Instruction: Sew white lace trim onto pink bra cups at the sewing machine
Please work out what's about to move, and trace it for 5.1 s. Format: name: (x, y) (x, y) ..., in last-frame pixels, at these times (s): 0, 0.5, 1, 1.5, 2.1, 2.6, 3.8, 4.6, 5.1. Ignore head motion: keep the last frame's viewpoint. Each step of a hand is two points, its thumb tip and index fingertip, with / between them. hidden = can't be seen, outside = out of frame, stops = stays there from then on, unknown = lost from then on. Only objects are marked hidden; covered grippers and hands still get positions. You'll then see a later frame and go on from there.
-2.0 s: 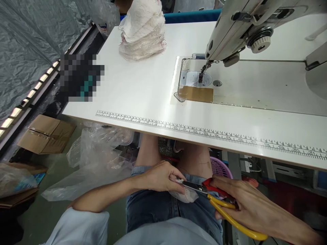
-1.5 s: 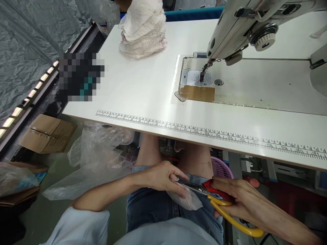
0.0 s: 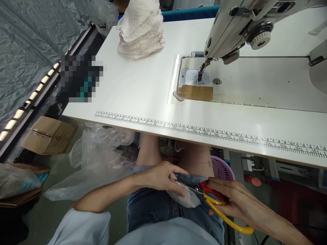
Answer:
red and yellow scissors: (208, 195) (213, 194) (204, 184) (204, 184) (201, 183) (202, 183) (220, 198) stops
single pale pink bra cup: (185, 196) (183, 193) (183, 194) (182, 190) (182, 189) (183, 190) (183, 194) stops
left hand: (190, 198)/(191, 175) (186, 196)/(185, 172) (189, 196)/(181, 189) (187, 191)/(180, 186) (186, 188)/(179, 185) (188, 188)/(180, 186) (185, 189)/(177, 189) stops
right hand: (205, 204)/(206, 198) (209, 205)/(206, 190) (188, 196)/(192, 187) (187, 192)/(194, 185) (185, 191)/(194, 185) (185, 189)/(193, 183) (217, 198)/(218, 194) (215, 196)/(216, 194) (213, 204)/(215, 193)

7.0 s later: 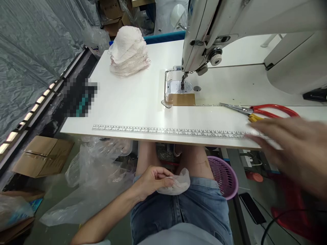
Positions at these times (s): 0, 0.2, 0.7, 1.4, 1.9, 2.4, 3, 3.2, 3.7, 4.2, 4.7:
single pale pink bra cup: (176, 184) (180, 185) (176, 186) (172, 185) (171, 183) (167, 182) (167, 185) (165, 184) (157, 182) (151, 172) (157, 176)
left hand: (177, 182)/(176, 178) (178, 184)/(178, 181) (176, 188)/(173, 181) (175, 188)/(169, 186) (171, 180)/(168, 183) (163, 179)/(160, 182) (164, 185)/(165, 185) (161, 186)/(161, 185) (157, 180)/(155, 183) (141, 160)/(143, 168) (157, 184)/(154, 182)
right hand: (247, 139)/(244, 129) (187, 202)/(180, 178) (177, 190)/(187, 193) (176, 184)/(182, 187) (176, 185)/(180, 188) (173, 184)/(177, 187) (176, 187)/(177, 187) (176, 186)/(176, 188) (172, 174)/(168, 173) (154, 171)/(149, 173) (161, 177)/(163, 177)

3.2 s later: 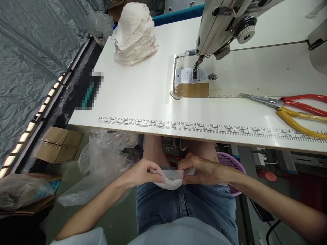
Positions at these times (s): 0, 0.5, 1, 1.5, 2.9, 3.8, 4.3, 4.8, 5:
single pale pink bra cup: (171, 180) (163, 177) (157, 167) (163, 172) (124, 135) (139, 47) hidden hidden hidden
large stack of pink bra cups: (135, 35) (135, 35) (135, 35) (135, 35) (135, 35) (143, 65) (155, 108) (158, 109) (165, 110)
left hand: (166, 181)/(167, 180) (163, 175)/(160, 178) (147, 155)/(148, 162) (163, 180)/(159, 177) (109, 153)/(127, 136) (131, 34)/(135, 32) (141, 70)/(157, 69) (152, 71)/(168, 60) (186, 95)/(203, 49)
right hand: (182, 182)/(182, 184) (179, 170)/(175, 169) (160, 166)/(155, 167) (167, 173)/(169, 172) (119, 102)/(132, 111) (141, 28)/(145, 28) (182, 87)/(175, 96) (191, 78)/(182, 87) (205, 65)/(187, 75)

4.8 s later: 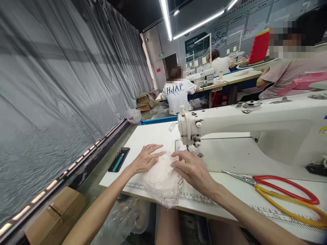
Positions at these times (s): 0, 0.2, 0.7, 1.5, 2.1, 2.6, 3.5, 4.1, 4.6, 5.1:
left hand: (158, 159)/(166, 152) (173, 174)/(175, 156) (169, 165)/(181, 164) (167, 175)/(179, 176) (170, 175)/(180, 177) (167, 171)/(173, 173) (170, 175)/(175, 175) (172, 180)/(177, 175) (164, 177)/(172, 184) (165, 182)/(174, 185)
right hand: (177, 164)/(173, 168) (179, 160)/(173, 164) (188, 166)/(181, 169) (183, 172)/(177, 175) (186, 175)/(180, 175) (181, 181)/(178, 178) (183, 174)/(179, 172) (184, 171)/(175, 174) (180, 187)/(173, 186) (174, 191)/(173, 188)

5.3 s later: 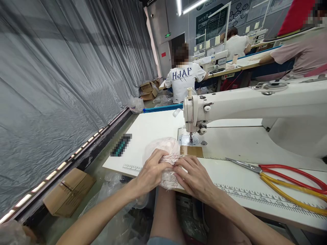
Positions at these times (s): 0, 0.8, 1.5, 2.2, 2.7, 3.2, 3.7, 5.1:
large stack of pink bra cups: (166, 163) (164, 163) (164, 162) (163, 162) (163, 162) (162, 163) (162, 168) (157, 159)
small stack of pink bra cups: hidden hidden hidden hidden hidden hidden (162, 148) (148, 129)
left hand: (165, 164)/(175, 168) (164, 163)/(172, 169) (170, 167)/(172, 166) (163, 160)/(175, 159) (159, 163)/(171, 165) (164, 157)/(163, 159) (157, 156)/(162, 156) (151, 133)/(157, 127)
right hand: (178, 171)/(174, 172) (179, 171)/(173, 173) (177, 169)/(174, 168) (176, 169)/(172, 168) (176, 164)/(173, 167) (174, 163)/(171, 161) (173, 166)/(166, 167) (170, 162)/(166, 162)

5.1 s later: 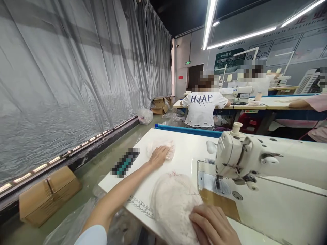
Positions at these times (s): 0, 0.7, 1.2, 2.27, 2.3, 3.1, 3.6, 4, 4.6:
large stack of pink bra cups: (176, 206) (182, 212) (181, 214) (178, 217) (178, 217) (182, 214) (183, 215) (180, 214) (180, 212)
left hand: (163, 156)/(171, 149) (177, 204)/(182, 185) (177, 205)/(181, 184) (190, 238)/(195, 226) (191, 236)/(194, 225) (188, 232)/(202, 230) (185, 207)/(190, 211) (176, 213)/(194, 227) (179, 211)/(188, 223)
right hand: (197, 220)/(189, 217) (199, 232)/(185, 208) (201, 226)/(196, 222) (202, 227)/(195, 226) (202, 227)/(195, 225) (206, 234)/(199, 232) (199, 240)/(196, 235) (199, 230)/(195, 232) (201, 234)/(195, 228)

